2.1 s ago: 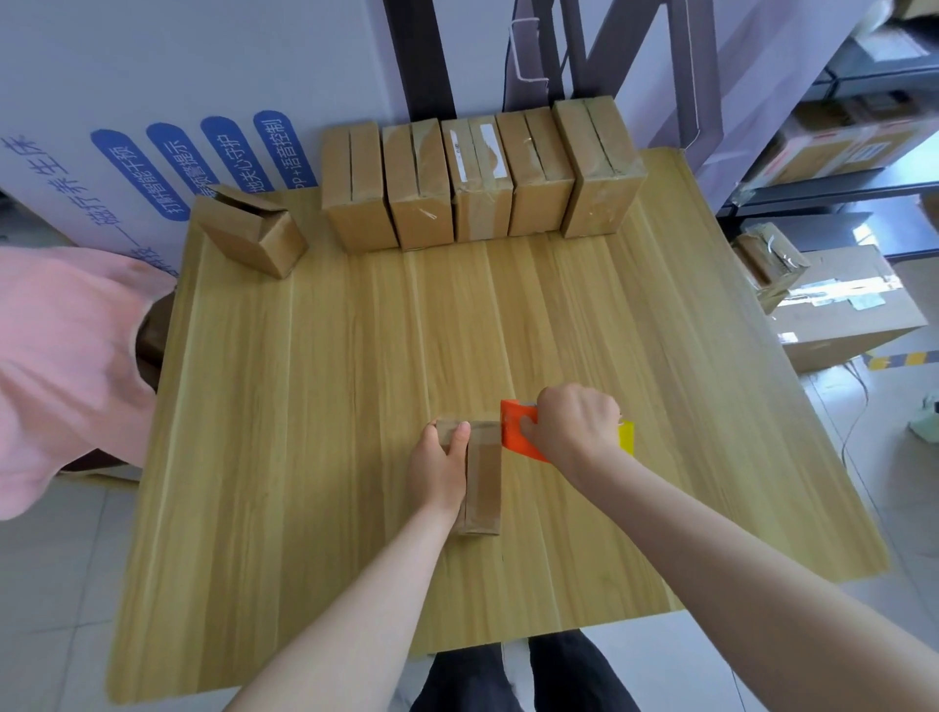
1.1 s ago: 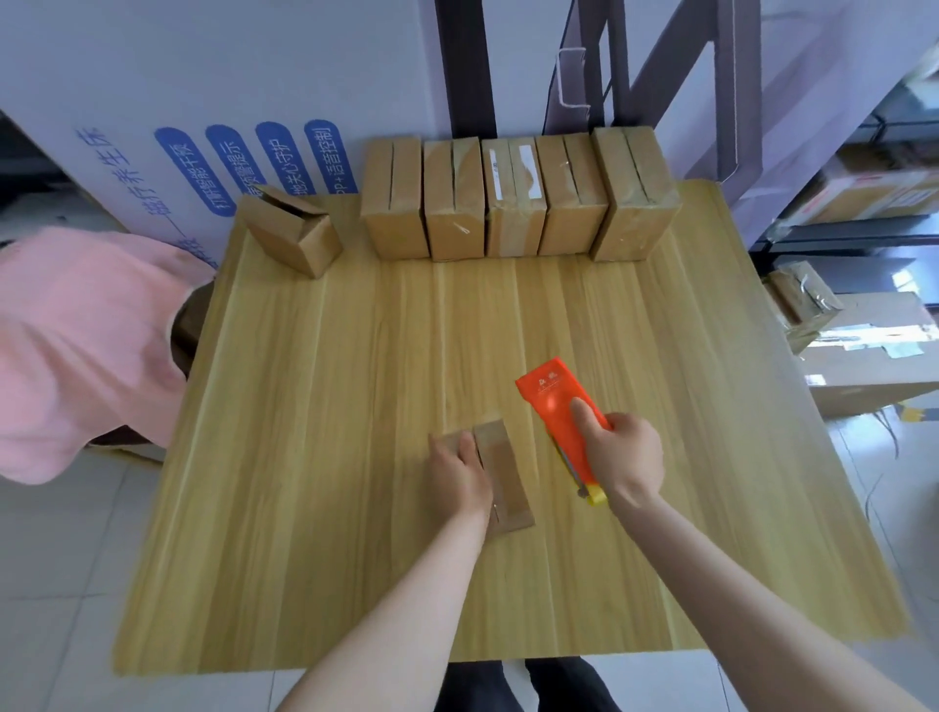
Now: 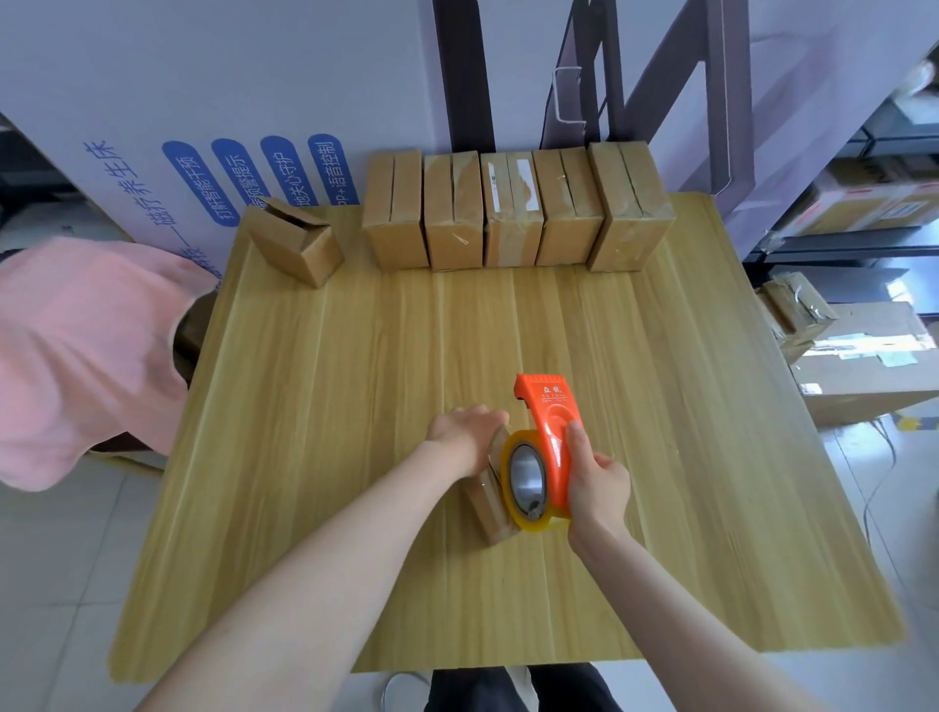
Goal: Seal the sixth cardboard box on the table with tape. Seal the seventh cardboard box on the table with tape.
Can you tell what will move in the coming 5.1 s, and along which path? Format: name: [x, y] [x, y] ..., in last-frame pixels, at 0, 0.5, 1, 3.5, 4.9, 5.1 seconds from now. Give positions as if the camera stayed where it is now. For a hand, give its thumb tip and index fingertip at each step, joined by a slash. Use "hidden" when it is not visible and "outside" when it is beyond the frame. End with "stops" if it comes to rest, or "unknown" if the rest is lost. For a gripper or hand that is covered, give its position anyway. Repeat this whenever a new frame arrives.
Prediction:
orange tape dispenser: [546, 448] [549, 447] [548, 450] [487, 352] [554, 425] [630, 442]
small cardboard box: [490, 489] [491, 490] [490, 491] [433, 287] stops
small cardboard box: [293, 242] [293, 242] [293, 242] [293, 242] [459, 454] [511, 471]
left hand: [483, 446]/[495, 427] [483, 451]/[499, 408] [483, 450]/[496, 426] [332, 277]/[294, 278] [475, 423]/[475, 433] [532, 441]/[531, 439]
right hand: [571, 420]/[560, 462] [576, 422]/[565, 465] [575, 422]/[563, 465] [502, 326]/[493, 367] [572, 403]/[567, 453] [652, 422]/[643, 461]

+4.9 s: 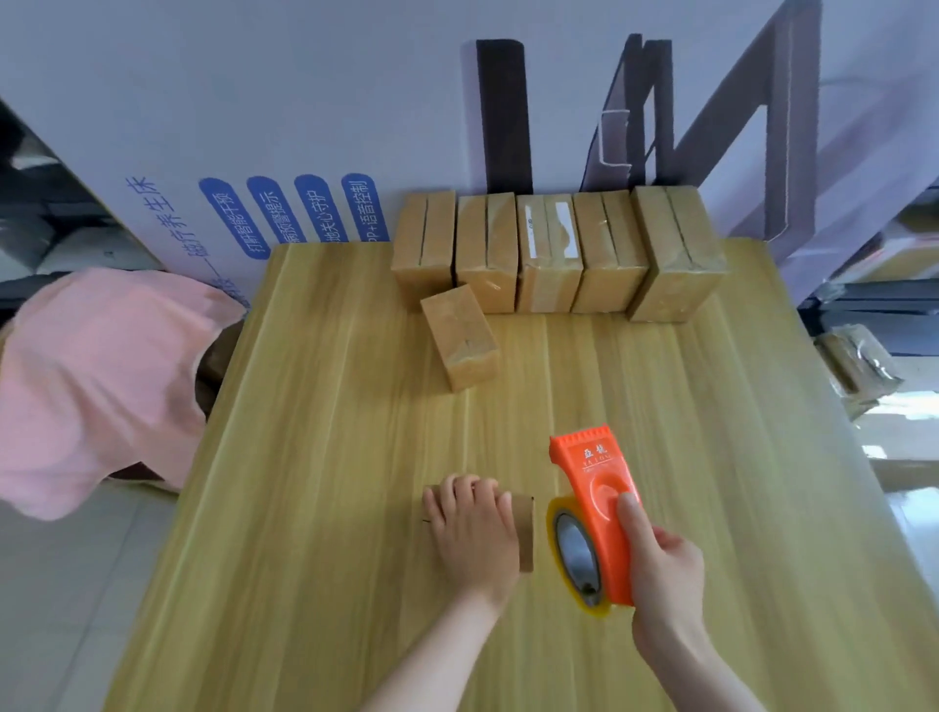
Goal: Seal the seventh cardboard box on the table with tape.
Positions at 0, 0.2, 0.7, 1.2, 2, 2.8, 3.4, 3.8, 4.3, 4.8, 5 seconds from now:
orange tape dispenser: [594, 517] [688, 553] [744, 552] [750, 565] [742, 616] [631, 546] [626, 551] [623, 553] [638, 556] [696, 554] [675, 550]
small cardboard box: [481, 530] [540, 555] [538, 557] [538, 557] [538, 557] [538, 557] [538, 557] [536, 553] [548, 557] stops
left hand: [501, 497]/[500, 507] [565, 524]/[563, 518] [626, 430]/[651, 463] [637, 445]/[626, 442] [446, 520]/[446, 515] [449, 544]/[448, 541] [442, 550]/[427, 537] [494, 548]/[479, 522] [546, 501]/[537, 533] stops
right hand: [617, 494]/[608, 552] [715, 532]/[704, 578] [769, 531]/[773, 576] [776, 556]/[774, 590] [732, 592]/[768, 614] [608, 521]/[650, 519] [615, 525]/[655, 526] [617, 532]/[655, 541] [632, 539]/[664, 557] [692, 540]/[718, 551] [660, 533]/[693, 539]

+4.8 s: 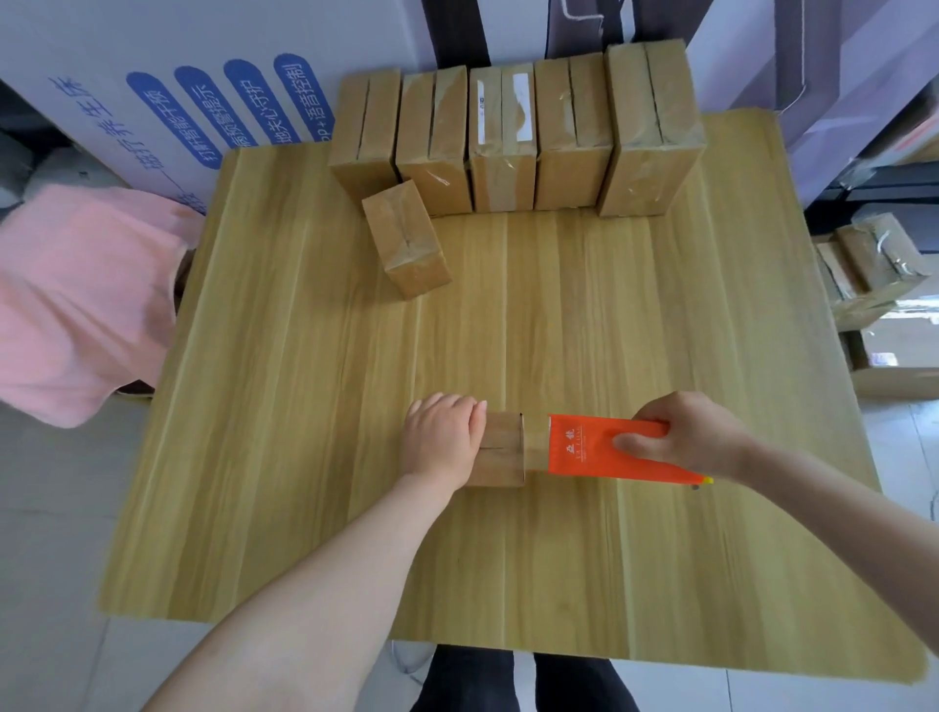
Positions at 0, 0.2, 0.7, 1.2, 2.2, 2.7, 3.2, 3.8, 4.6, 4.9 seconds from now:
orange tape dispenser: [619, 449] [599, 446] [573, 441] [598, 431] [572, 420] [535, 436] [621, 524] [588, 512] [567, 493] [561, 497]
small cardboard box: [477, 449] [478, 450] [480, 448] [462, 460] [446, 469] stops
left hand: [476, 400]/[469, 426] [476, 399]/[469, 427] [506, 417]/[481, 424] [466, 393]/[455, 376] [449, 302]/[477, 332] [439, 329]/[434, 338] [408, 316]/[410, 318] [462, 374]/[460, 381] [437, 379]/[417, 362] [463, 388]/[454, 413]
right hand: [615, 436]/[644, 447] [584, 429]/[621, 436] [563, 415]/[591, 434] [624, 423]/[618, 451] [603, 415]/[609, 439] [569, 436]/[568, 460] [640, 511]/[639, 546] [600, 493]/[620, 517] [573, 475]/[596, 504] [572, 488]/[583, 513]

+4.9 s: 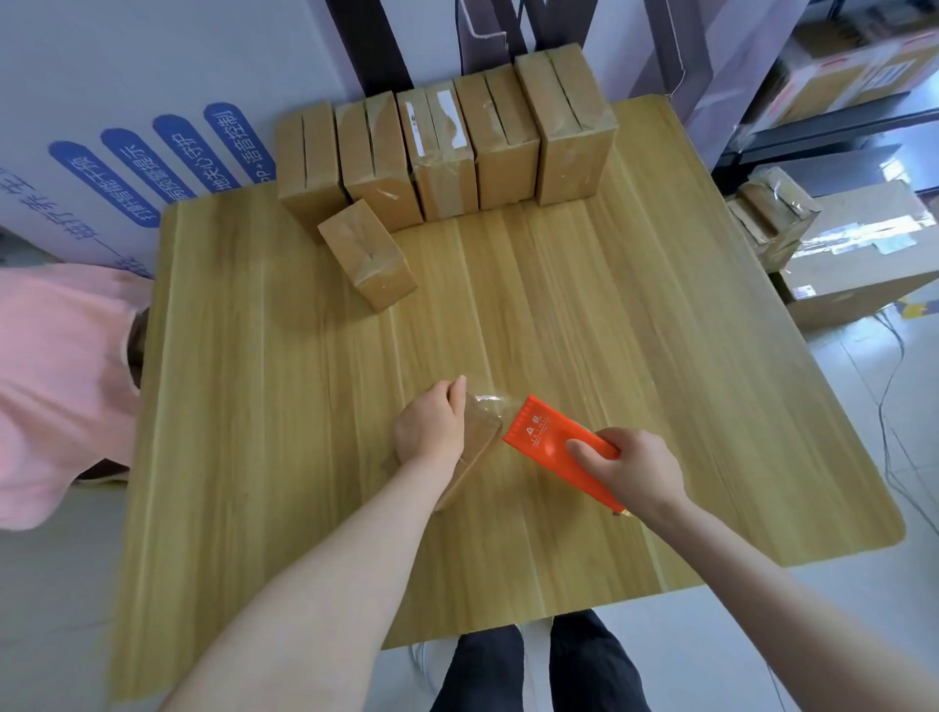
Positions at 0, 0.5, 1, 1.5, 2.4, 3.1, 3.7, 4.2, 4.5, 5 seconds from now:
orange tape dispenser: [566, 452] [585, 452] [563, 406] [558, 366] [551, 372] [540, 384] [533, 380] [592, 386] [573, 390] [528, 353]
small cardboard box: [455, 448] [458, 446] [496, 448] [487, 439] [508, 427] [499, 431] [507, 445] [517, 437] [458, 466] [458, 466]
left hand: [454, 375]/[449, 403] [459, 377]/[453, 406] [433, 420]/[457, 427] [431, 424]/[459, 435] [479, 394]/[486, 394] [466, 428]/[443, 439] [478, 448]/[471, 468] [530, 427]/[508, 388] [466, 375]/[464, 363] [438, 285]/[439, 274]
right hand: [575, 441]/[589, 463] [581, 434]/[608, 444] [571, 379]/[587, 433] [577, 345]/[584, 412] [568, 355]/[571, 402] [560, 370]/[558, 413] [549, 366]/[553, 413] [619, 362]/[620, 407] [591, 371]/[592, 411] [548, 342]/[556, 374]

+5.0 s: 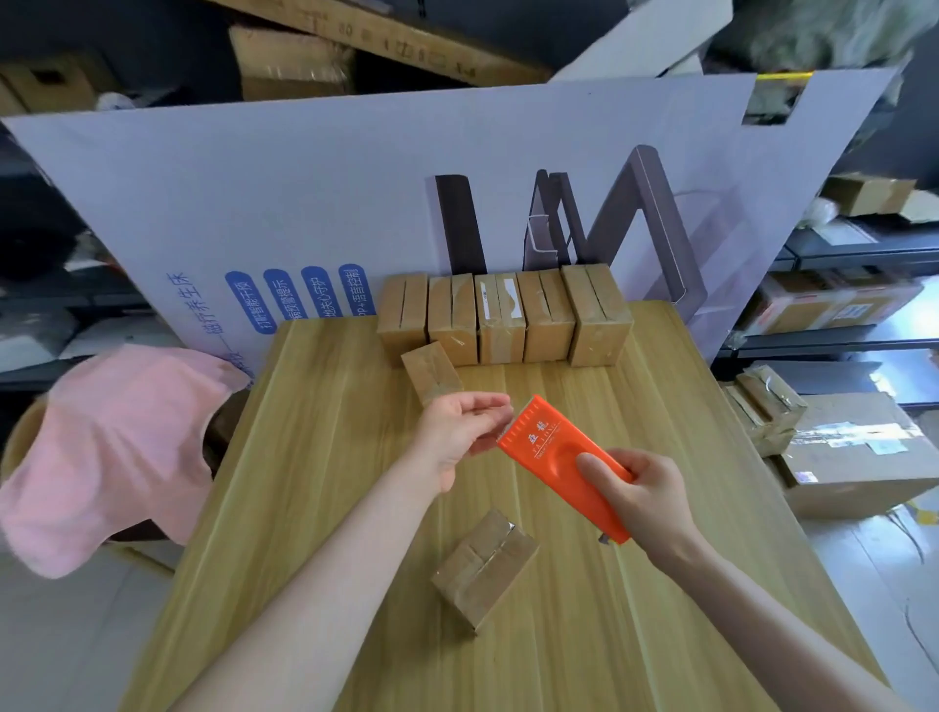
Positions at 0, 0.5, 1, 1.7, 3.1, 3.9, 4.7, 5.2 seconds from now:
orange tape dispenser: [565, 467] [548, 465] [634, 573] [586, 581] [543, 512] [558, 512] [552, 512] [547, 514]
small cardboard box: [486, 568] [486, 568] [486, 568] [486, 568] [505, 558] [513, 563] [508, 558] [506, 559]
left hand: [510, 412]/[510, 405] [494, 416]/[495, 411] [466, 458]/[469, 453] [484, 512]/[493, 509] [479, 520]/[478, 533] [501, 515]/[507, 505] [483, 533]/[454, 525] [470, 529]/[478, 527]
right hand: [579, 461]/[583, 484] [564, 463]/[573, 479] [640, 561]/[654, 588] [589, 562]/[613, 593] [567, 493]/[574, 535] [580, 491]/[573, 529] [571, 496]/[568, 536] [567, 494]/[561, 532]

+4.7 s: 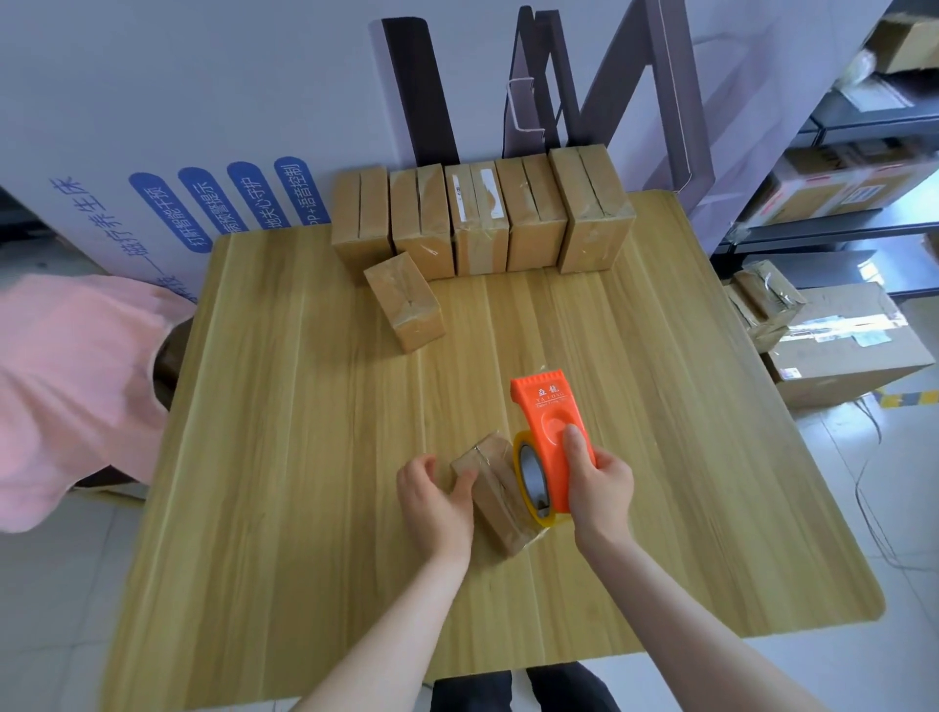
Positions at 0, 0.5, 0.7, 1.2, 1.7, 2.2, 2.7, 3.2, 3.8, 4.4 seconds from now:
orange tape dispenser: [549, 446] [544, 448] [539, 446] [584, 411] [567, 386] [510, 366] [494, 359] [476, 356] [481, 366] [485, 378]
small cardboard box: [500, 493] [498, 493] [498, 498] [513, 505] [418, 425] [345, 309] [353, 277] stops
left hand: [471, 468]/[439, 461] [457, 464]/[466, 460] [454, 475]/[461, 475] [506, 492]/[489, 448] [415, 426]/[376, 439] [346, 310]/[314, 334] [359, 279]/[331, 298] [352, 297]/[332, 298] [339, 312]/[334, 316] [349, 313]/[349, 317]
right hand: [570, 428]/[567, 471] [566, 425]/[559, 466] [561, 424]/[555, 467] [608, 393]/[601, 436] [587, 365]/[580, 404] [524, 344]/[519, 375] [511, 339]/[500, 366] [494, 338]/[482, 364] [501, 347]/[488, 379] [507, 361]/[492, 394]

